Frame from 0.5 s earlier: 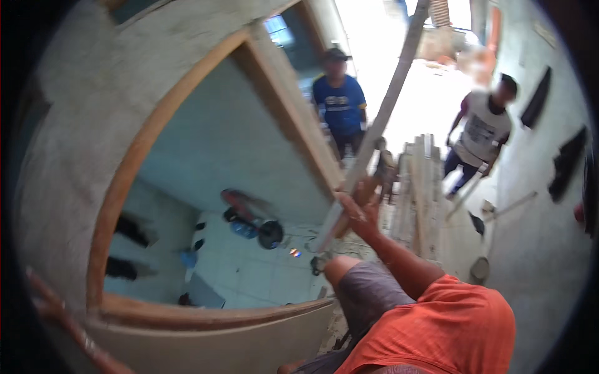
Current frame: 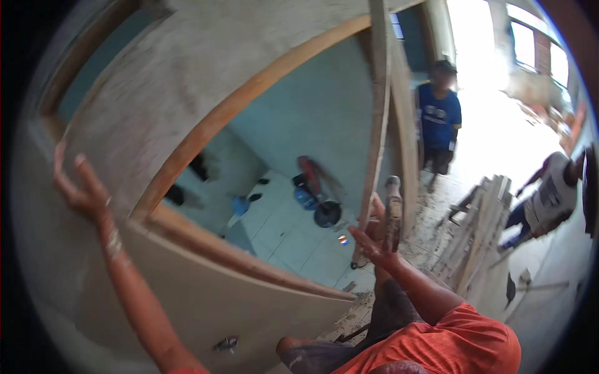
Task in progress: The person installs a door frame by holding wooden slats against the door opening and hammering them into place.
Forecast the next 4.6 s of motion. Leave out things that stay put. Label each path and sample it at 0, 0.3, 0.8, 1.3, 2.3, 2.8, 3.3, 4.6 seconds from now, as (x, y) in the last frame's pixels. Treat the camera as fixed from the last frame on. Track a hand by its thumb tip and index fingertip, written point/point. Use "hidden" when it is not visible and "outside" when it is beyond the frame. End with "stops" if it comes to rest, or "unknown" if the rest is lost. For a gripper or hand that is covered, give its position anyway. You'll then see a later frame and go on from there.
claw hammer with wooden handle: (389, 217) (356, 229) (318, 250) (344, 136) (323, 121) (355, 138) (361, 147) (399, 63)
long grey wooden slat: (381, 103) (343, 98) (274, 110) (172, 97) (264, 120) (330, 157) (330, 165) (300, 94)
left hand: (77, 151)/(61, 142) (115, 134)/(112, 96) (288, 173)/(287, 147) (176, 221)/(186, 200) (187, 228)/(170, 213) unknown
right hand: (355, 232)/(369, 204) (324, 249)/(336, 233) (293, 274)/(303, 246) (302, 144)/(309, 116) (279, 113)/(304, 93) (353, 107)/(346, 110) (359, 117)/(350, 117) (408, 44)/(408, 50)

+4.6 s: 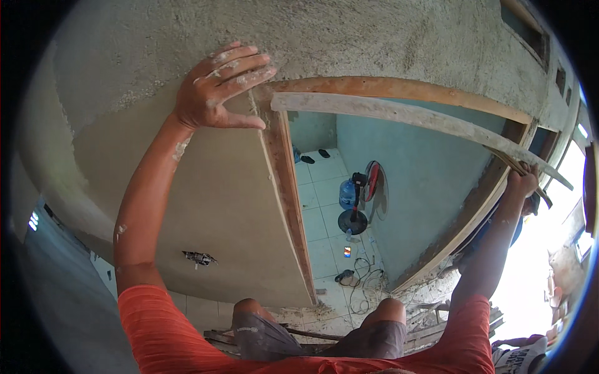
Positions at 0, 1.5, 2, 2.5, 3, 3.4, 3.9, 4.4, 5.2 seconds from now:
claw hammer with wooden handle: (520, 170) (498, 142) (491, 134) (487, 131) (487, 130) (486, 128) (487, 127) (484, 126) hidden
long grey wooden slat: (440, 123) (444, 103) (437, 95) (421, 101) (423, 96) (438, 96) (450, 95) (445, 94) (418, 94)
left hand: (261, 125)/(273, 76) (243, 90)/(257, 79) (241, 90)/(257, 80) (253, 112)/(263, 84) (254, 112)/(263, 82) (273, 112)/(278, 69) (275, 95)/(296, 60) (277, 94)/(301, 65) (293, 81)/(316, 59)
right hand: (536, 163)/(533, 167) (516, 125)/(514, 130) (504, 115)/(504, 119) (500, 115)/(498, 121) (502, 116)/(499, 120) (500, 113)/(497, 113) (499, 110)/(495, 113) (495, 110)/(494, 112) (504, 106)/(498, 106)

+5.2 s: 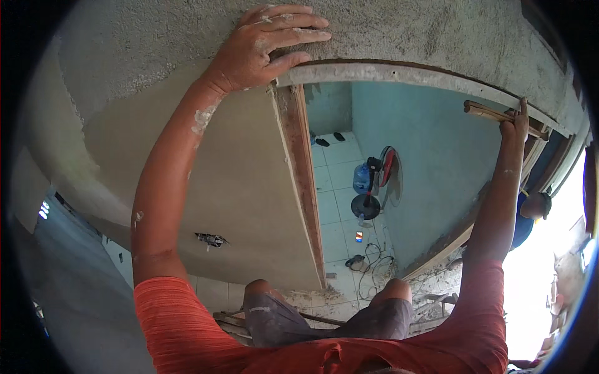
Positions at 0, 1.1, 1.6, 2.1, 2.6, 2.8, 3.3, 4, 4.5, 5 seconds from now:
claw hammer with wooden handle: hidden (482, 231) (419, 247) (421, 229) (426, 238) (397, 225) (357, 253) (339, 227) (362, 228) (368, 227)
long grey wooden slat: (435, 80) (547, 136) (370, 133) (366, 158) (340, 147) (327, 139) (311, 190) (323, 194) (345, 207) (350, 210)
left hand: (306, 61)/(329, 39) (295, 55)/(307, 32) (251, 49)/(291, 11) (277, 45)/(280, 37) (271, 53)/(277, 39) (275, 41)/(280, 35) (247, 94)/(274, 98) (272, 165)/(299, 169) (311, 179)/(325, 169) (336, 196)/(342, 190)
right hand: (522, 100)/(516, 99) (471, 220)/(477, 224) (421, 235)/(431, 230) (408, 230)/(424, 227) (424, 229)/(423, 227) (395, 232)/(407, 215) (358, 262)/(363, 242) (346, 249)/(348, 224) (365, 243)/(369, 222) (367, 238)/(372, 218)

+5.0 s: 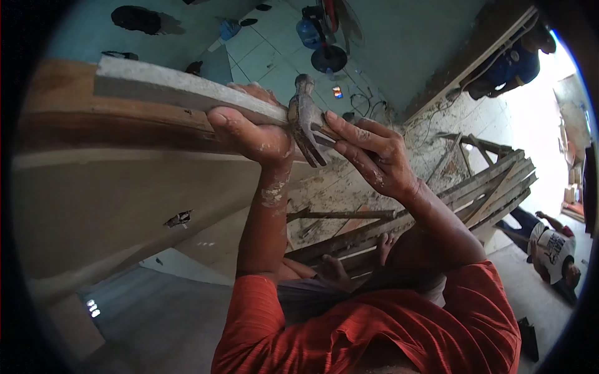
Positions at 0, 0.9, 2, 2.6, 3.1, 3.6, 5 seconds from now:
claw hammer with wooden handle: (323, 126) hidden hidden hidden outside hidden hidden
long grey wooden slat: (271, 114) outside hidden hidden hidden hidden hidden
left hand: (224, 112)/(240, 85) (444, 35)/outside unknown

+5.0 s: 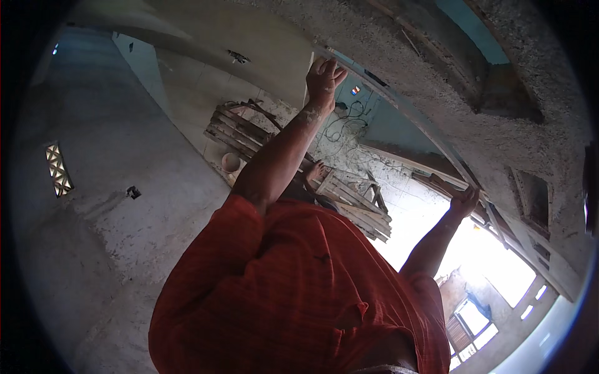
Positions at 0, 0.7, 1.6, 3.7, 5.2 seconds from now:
claw hammer with wooden handle: (459, 192) (458, 188) (453, 181) (449, 164) (435, 159)
long grey wooden slat: (416, 120) (417, 114) (411, 118) (419, 114) (396, 100)
left hand: (334, 60)/(332, 57) (339, 55)/(340, 53) (322, 53)/(326, 51) (307, 33)/(306, 27) (329, 55)/(333, 53)
right hand: (476, 191)/(475, 186) (466, 185)/(475, 181) (465, 178)/(465, 173) (467, 168)/(464, 166) (462, 158)/(459, 149)

